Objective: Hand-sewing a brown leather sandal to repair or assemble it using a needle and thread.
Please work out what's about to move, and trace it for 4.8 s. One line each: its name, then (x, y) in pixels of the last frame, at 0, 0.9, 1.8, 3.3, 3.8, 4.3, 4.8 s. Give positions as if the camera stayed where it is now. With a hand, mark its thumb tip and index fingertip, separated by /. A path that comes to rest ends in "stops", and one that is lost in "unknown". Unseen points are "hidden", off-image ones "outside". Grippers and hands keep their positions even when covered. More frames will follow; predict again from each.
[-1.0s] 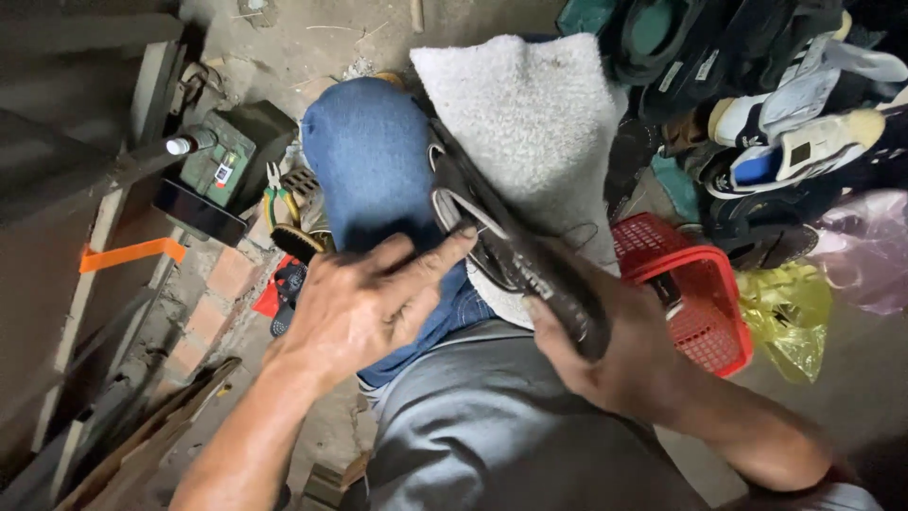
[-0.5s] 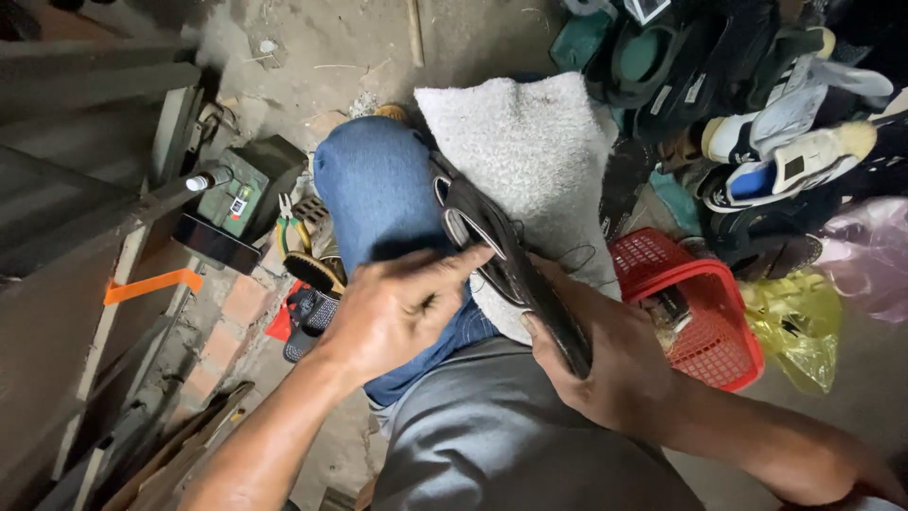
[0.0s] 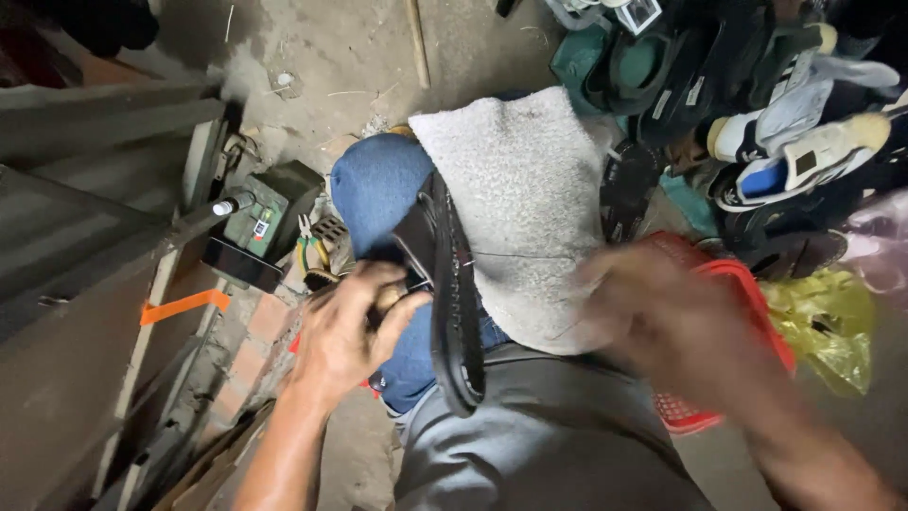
brown leather sandal: (450, 284) (453, 287) (430, 296) (422, 330) (432, 315) (456, 300) (456, 300)
sewing awl needle: (413, 290) (418, 283) (389, 299) (388, 337) (396, 332) (366, 321) (363, 324)
dark sewing thread: (522, 257) (483, 274) hidden hidden hidden (403, 316) (409, 317)
left hand: (426, 306)/(406, 277) (418, 297)/(418, 292) (421, 296)/(366, 230) (391, 356)/(419, 330) (393, 357)/(417, 333) (356, 351)/(377, 342) (361, 346)/(377, 340)
right hand: (564, 339)/(589, 302) (503, 296)/(497, 284) (470, 299)/(445, 258) (383, 330)/(371, 326) (408, 327)/(393, 315) (518, 322)/(509, 281) (568, 383)/(561, 373)

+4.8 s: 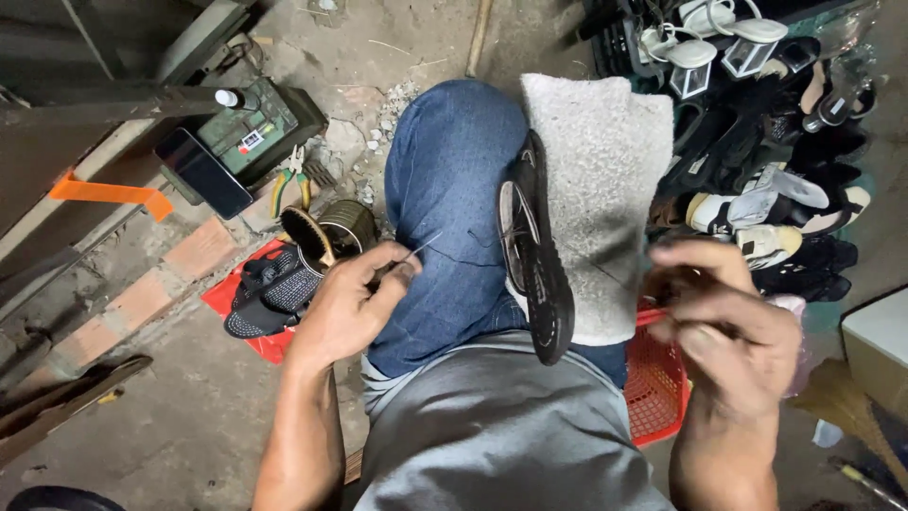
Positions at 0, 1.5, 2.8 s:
brown leather sandal: (539, 250) (581, 246) (589, 213)
sewing awl needle: (413, 253) (539, 263) hidden
dark sewing thread: (461, 260) (449, 258) (423, 228)
left hand: (405, 275)/(420, 275) (555, 259)/(552, 246) (507, 252)/(504, 221)
right hand: (680, 329)/(655, 326) (661, 298)/(628, 300) (673, 276)/(664, 303)

